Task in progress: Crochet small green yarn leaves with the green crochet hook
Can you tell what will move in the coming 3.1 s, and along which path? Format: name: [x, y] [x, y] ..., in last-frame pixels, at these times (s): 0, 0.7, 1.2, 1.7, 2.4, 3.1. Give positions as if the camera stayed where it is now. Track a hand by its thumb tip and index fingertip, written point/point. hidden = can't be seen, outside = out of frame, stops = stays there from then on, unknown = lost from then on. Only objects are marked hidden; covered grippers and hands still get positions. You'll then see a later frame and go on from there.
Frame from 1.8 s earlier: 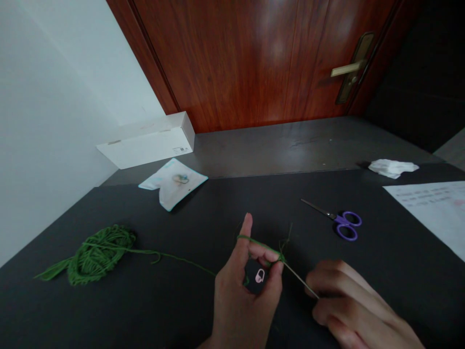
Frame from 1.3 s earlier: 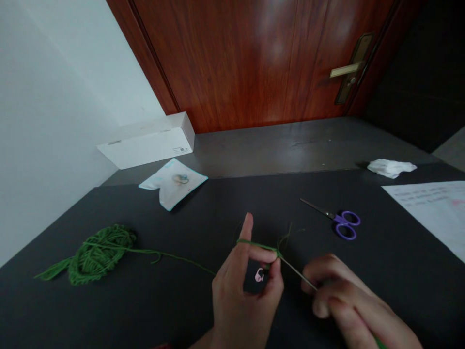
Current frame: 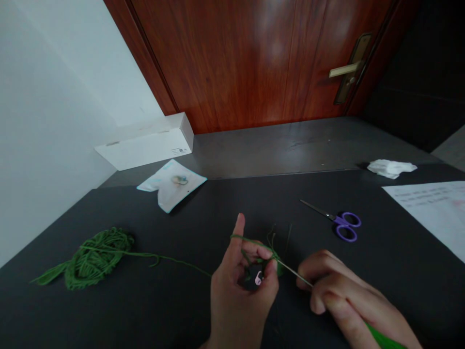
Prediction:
green crochet hook: [372, 332] [373, 331] [321, 304] [314, 287] [317, 296] [314, 303]
green crocheted yarn leaf: [277, 266] [290, 274] [293, 284] [286, 280] [292, 274] [293, 286]
left hand: [269, 261]/[247, 216] [279, 270]/[274, 245] [293, 270]/[259, 226] [288, 266]/[249, 218] [287, 267]/[244, 216] [292, 269]/[255, 222]
right hand: [327, 303]/[319, 322] [321, 292]/[311, 311] [319, 310]/[307, 314] [356, 344]/[320, 322] [331, 320]/[328, 342] [322, 322]/[311, 327]

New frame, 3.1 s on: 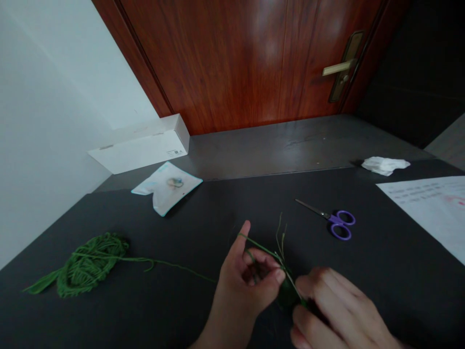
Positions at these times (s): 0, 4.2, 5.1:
green crochet hook: [305, 306] [399, 309] [397, 303]
green crocheted yarn leaf: [286, 288] [291, 336] [296, 329]
left hand: [285, 271]/[249, 224] [300, 340]/[312, 266] [304, 326]/[300, 256]
right hand: [311, 326]/[303, 330] [355, 272]/[358, 334] [355, 270]/[344, 320]

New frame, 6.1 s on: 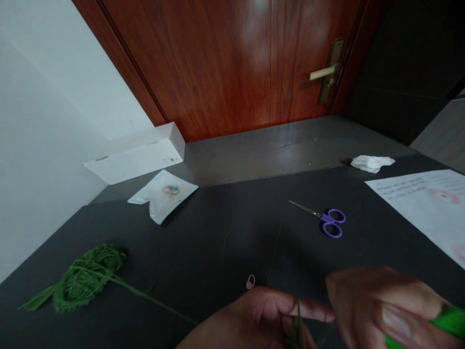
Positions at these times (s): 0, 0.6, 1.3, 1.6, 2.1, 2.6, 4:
green crochet hook: [436, 327] [347, 283] [338, 254] [342, 244] [335, 246] [336, 248] [397, 226]
green crocheted yarn leaf: [295, 341] [285, 319] [283, 297] [282, 297] [284, 300] [281, 297] [290, 256]
left hand: outside/[334, 322] [294, 319]/[294, 261] [295, 294]/[292, 262] [297, 299]/[296, 270] [295, 307]/[301, 274] [296, 298]/[299, 265] [310, 271]/[308, 256]
right hand: [381, 318]/outside [319, 258]/[318, 305] [330, 232]/[326, 238] [337, 222]/[335, 227] [330, 225]/[321, 229] [329, 224]/[320, 239] [388, 196]/[352, 217]

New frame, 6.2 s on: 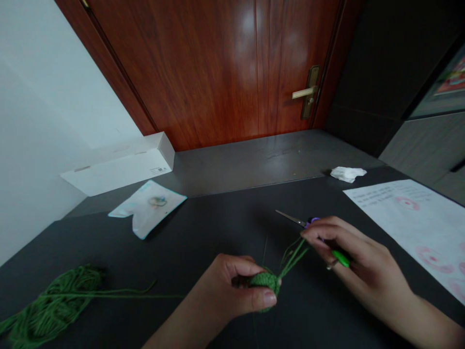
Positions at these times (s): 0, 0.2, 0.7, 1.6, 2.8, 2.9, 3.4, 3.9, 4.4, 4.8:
green crochet hook: [340, 258] [340, 258] [351, 257] [317, 242] [342, 230] [344, 229] [334, 252] [337, 249] [333, 249] [343, 233]
green crocheted yarn leaf: [264, 285] [267, 292] [266, 290] [273, 292] [277, 288] [275, 283] [274, 282] [274, 283] [272, 282] [275, 290]
left hand: [283, 301]/[282, 301] [286, 311]/[290, 303] [284, 308]/[286, 296] [290, 312]/[294, 298] [292, 303]/[294, 295] [289, 299]/[293, 291] [290, 296]/[293, 291] [291, 298]/[292, 296] [289, 294]/[290, 289] [294, 305]/[297, 298]
right hand: [316, 249]/[304, 244] [316, 247]/[302, 232] [322, 244]/[308, 239] [287, 249]/[286, 253] [321, 231]/[313, 222] [322, 235]/[314, 222] [301, 267]/[301, 267] [307, 250]/[300, 255] [305, 249]/[305, 258] [314, 235]/[312, 245]

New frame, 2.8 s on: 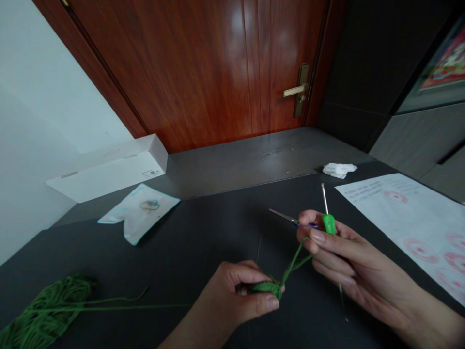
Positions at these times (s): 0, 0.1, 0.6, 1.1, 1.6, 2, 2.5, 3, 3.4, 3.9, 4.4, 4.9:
green crochet hook: [330, 229] [331, 227] [324, 251] [326, 248] [323, 247] [332, 232] [304, 243] [301, 283] [307, 272] [308, 268] [321, 258] [322, 257]
green crocheted yarn leaf: [268, 290] [266, 285] [265, 284] [265, 285] [264, 284] [266, 293] [265, 290] [263, 276] [274, 283] [287, 287] [304, 279] [305, 279]
left hand: [283, 305]/[287, 295] [281, 300]/[285, 291] [281, 297]/[285, 291] [282, 300]/[285, 296] [280, 295]/[282, 290] [285, 306]/[288, 299] [279, 305]/[282, 291] [273, 288]/[261, 236] [286, 306]/[268, 240] [236, 247]/[236, 250] [198, 229]/[198, 226] [192, 226]/[190, 224]
right hand: [309, 231]/[302, 221] [310, 234]/[303, 222] [293, 267]/[292, 267] [297, 250]/[290, 255] [296, 249]/[296, 258] [303, 234]/[302, 245] [280, 247]/[280, 247] [274, 294]/[272, 294] [279, 275]/[281, 274] [285, 273]/[286, 268] [298, 263]/[294, 257] [299, 263]/[297, 258]

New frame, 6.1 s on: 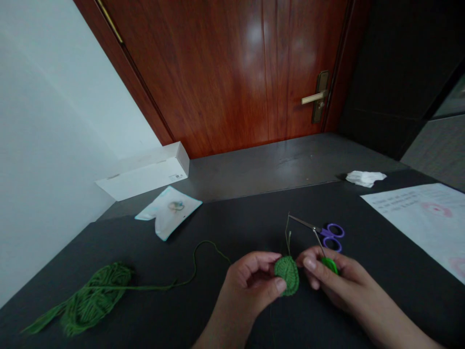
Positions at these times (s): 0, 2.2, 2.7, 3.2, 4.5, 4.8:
green crochet hook: [330, 266] [261, 293] stops
green crocheted yarn leaf: [287, 275] [273, 289] [275, 289] [278, 279] [279, 280] [277, 288]
left hand: [288, 285]/[282, 262] [271, 285]/[265, 250] [268, 283]/[267, 248] [272, 285]/[263, 245] [270, 278]/[261, 244] [269, 278]/[264, 243]

